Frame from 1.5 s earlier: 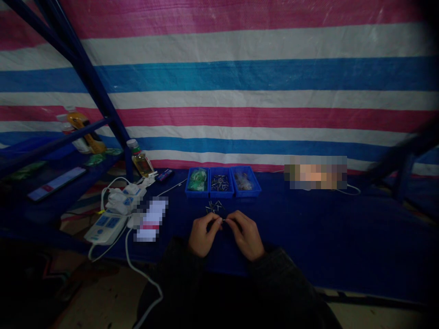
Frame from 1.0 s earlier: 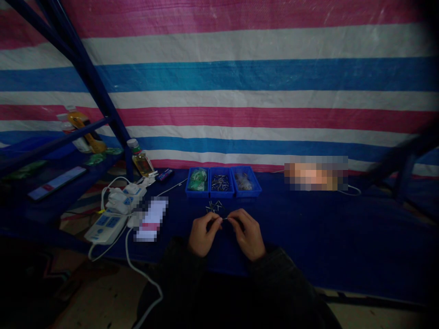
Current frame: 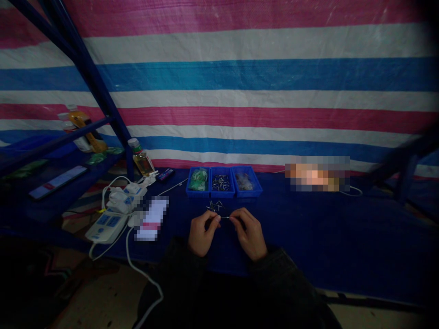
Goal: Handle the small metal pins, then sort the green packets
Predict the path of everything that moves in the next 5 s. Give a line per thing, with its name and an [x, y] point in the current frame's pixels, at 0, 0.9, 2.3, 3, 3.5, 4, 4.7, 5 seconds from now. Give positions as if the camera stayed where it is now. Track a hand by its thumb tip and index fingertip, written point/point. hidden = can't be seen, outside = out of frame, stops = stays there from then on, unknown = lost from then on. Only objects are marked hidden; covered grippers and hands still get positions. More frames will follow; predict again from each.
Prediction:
small metal pin: hidden [220, 204] [225, 220] stops
right hand: [234, 216]/[230, 221] [224, 205]/[221, 205] [230, 222]/[226, 223] [229, 222]/[226, 225] [231, 222]/[226, 225] [231, 221]/[227, 223] stops

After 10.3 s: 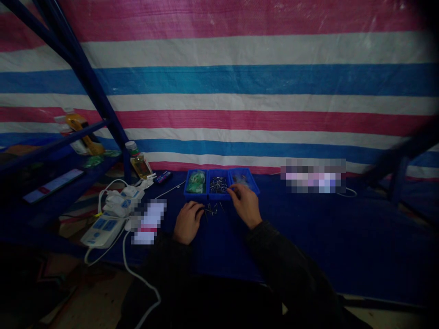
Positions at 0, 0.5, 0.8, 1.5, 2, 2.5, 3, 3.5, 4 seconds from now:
small metal pin: hidden [221, 204] [221, 210] [217, 215] [219, 219] [219, 221] stops
left hand: [203, 210]/[207, 207] [206, 217]/[210, 215] [206, 216]/[207, 219] [212, 214]/[217, 215] [218, 221]/[220, 221] [219, 222]/[221, 224] stops
right hand: [229, 188]/[229, 188] [224, 205]/[223, 206] [224, 210]/[222, 213] [220, 223]/[215, 217] [221, 224]/[214, 219] [224, 221]/[220, 224] stops

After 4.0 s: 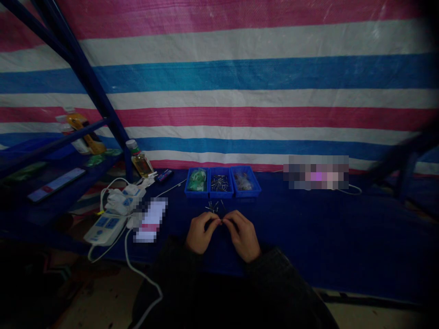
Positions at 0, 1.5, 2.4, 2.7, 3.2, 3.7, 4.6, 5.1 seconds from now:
small metal pin: [222, 220] [222, 219] [223, 221] [222, 218] [227, 196] hidden hidden hidden
small metal pin: hidden hidden hidden hidden hidden [224, 204] [221, 206] [222, 221]
left hand: [219, 220]/[221, 224] [219, 219]/[222, 223] [221, 221]/[223, 226] [218, 219]/[221, 221] [208, 212]/[209, 212] [210, 212]/[211, 213] [214, 215]/[215, 209] [221, 222]/[223, 224]
right hand: [226, 219]/[223, 224] [228, 220]/[225, 222] [228, 218]/[226, 227] [227, 219]/[225, 223] [231, 196]/[229, 199] [227, 205]/[226, 206] [221, 207]/[221, 208] [225, 221]/[224, 225]

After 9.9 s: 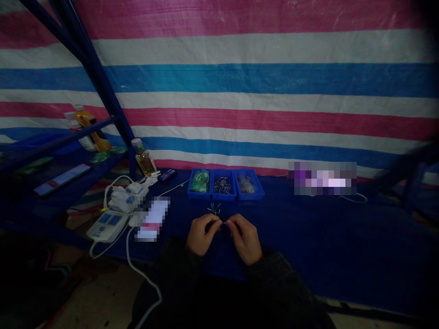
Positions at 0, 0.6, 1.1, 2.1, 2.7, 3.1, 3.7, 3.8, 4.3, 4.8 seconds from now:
small metal pin: [224, 222] [224, 222] [226, 222] [224, 224] [225, 223] [226, 222] [225, 218] [226, 213] [227, 193] hidden
left hand: [221, 221]/[222, 228] [221, 221]/[222, 227] [222, 221]/[222, 228] [222, 223]/[223, 229] [223, 224]/[224, 230] [223, 223]/[223, 228] [219, 218]/[218, 223] [214, 215]/[215, 220] [207, 211]/[209, 214] [208, 212]/[210, 213]
right hand: [230, 221]/[228, 229] [230, 222]/[227, 225] [232, 219]/[232, 230] [229, 224]/[225, 228] [229, 221]/[227, 229] [231, 218]/[231, 229] [233, 219]/[230, 221] [235, 214]/[231, 217] [230, 193]/[229, 191] [221, 213]/[218, 210]

